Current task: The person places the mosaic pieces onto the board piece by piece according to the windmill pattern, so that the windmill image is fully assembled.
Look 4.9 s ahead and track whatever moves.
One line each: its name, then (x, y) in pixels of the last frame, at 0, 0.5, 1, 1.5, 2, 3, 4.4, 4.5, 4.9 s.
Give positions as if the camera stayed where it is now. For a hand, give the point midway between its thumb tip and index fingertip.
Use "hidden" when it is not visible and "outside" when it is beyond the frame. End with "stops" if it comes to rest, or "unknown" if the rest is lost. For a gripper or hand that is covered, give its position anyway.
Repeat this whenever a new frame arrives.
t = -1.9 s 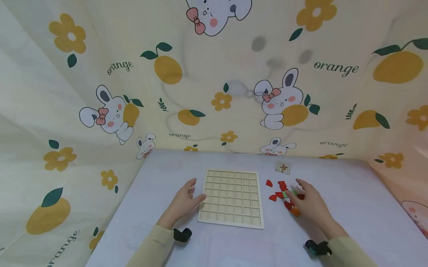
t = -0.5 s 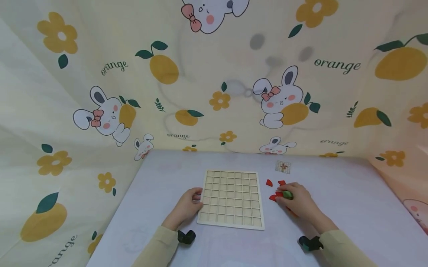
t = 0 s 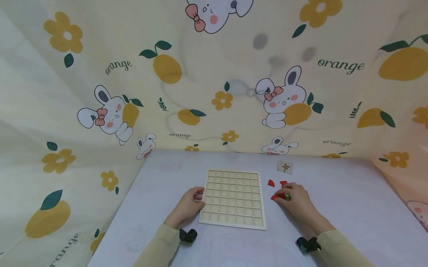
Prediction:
red quarter-circle mosaic piece: (274, 197) (274, 198) (254, 188) (234, 180) stops
right hand: (278, 197) (277, 198) (260, 186) (239, 178) (237, 178) (236, 181) (297, 197) (297, 198) (298, 201)

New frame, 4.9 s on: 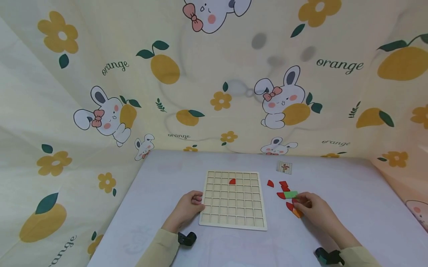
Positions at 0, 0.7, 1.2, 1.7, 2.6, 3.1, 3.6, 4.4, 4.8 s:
red quarter-circle mosaic piece: (296, 202) (296, 201) (294, 201) (284, 192) (242, 187) (233, 187) stops
left hand: (208, 200) (208, 200) (208, 200) (207, 188) stops
right hand: (297, 202) (298, 204) (298, 203) (287, 195) (246, 188) (238, 187) (238, 187) (238, 187) (262, 184)

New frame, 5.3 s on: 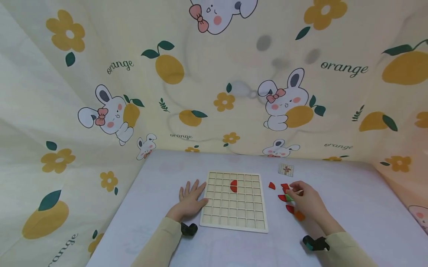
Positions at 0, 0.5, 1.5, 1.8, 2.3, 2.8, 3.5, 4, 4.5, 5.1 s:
red quarter-circle mosaic piece: (286, 190) (286, 190) (286, 188) (286, 189) (285, 189) (265, 187) (241, 189) stops
right hand: (291, 190) (290, 190) (287, 191) (287, 191) (287, 192) (269, 186) (243, 189) (243, 189) (244, 190) (259, 184)

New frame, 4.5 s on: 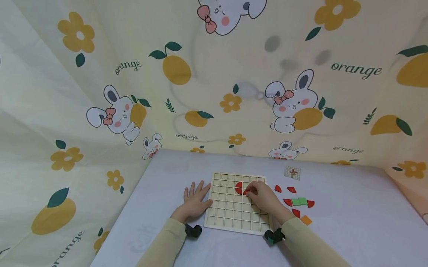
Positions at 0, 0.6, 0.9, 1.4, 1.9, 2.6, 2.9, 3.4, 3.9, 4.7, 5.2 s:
red quarter-circle mosaic piece: (278, 188) (278, 188) (278, 187) (278, 187) (278, 187) (276, 188) (273, 189) (260, 190) (255, 193) stops
right hand: (250, 193) (265, 187) (275, 185) (280, 187) (280, 188) (278, 190) (275, 191) (265, 190) (259, 191) (258, 193) (259, 196)

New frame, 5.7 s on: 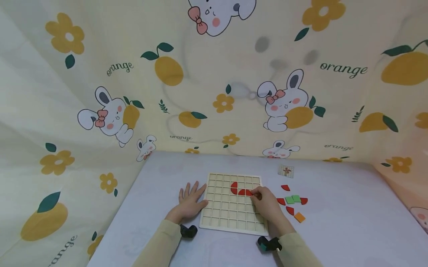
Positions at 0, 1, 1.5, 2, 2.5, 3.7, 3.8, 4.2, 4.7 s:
red quarter-circle mosaic piece: (286, 188) (286, 188) (286, 188) (286, 188) (285, 187) (279, 186) (273, 187) (253, 190) (227, 195)
right hand: (255, 195) (255, 195) (274, 190) (289, 185) (288, 187) (283, 187) (278, 186) (255, 190) (232, 195)

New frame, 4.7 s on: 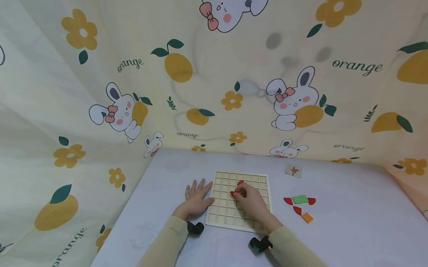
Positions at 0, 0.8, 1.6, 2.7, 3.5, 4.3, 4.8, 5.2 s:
right hand: (239, 193) (235, 195) (235, 195) (276, 191) (302, 206) (301, 211) (300, 210) (296, 208)

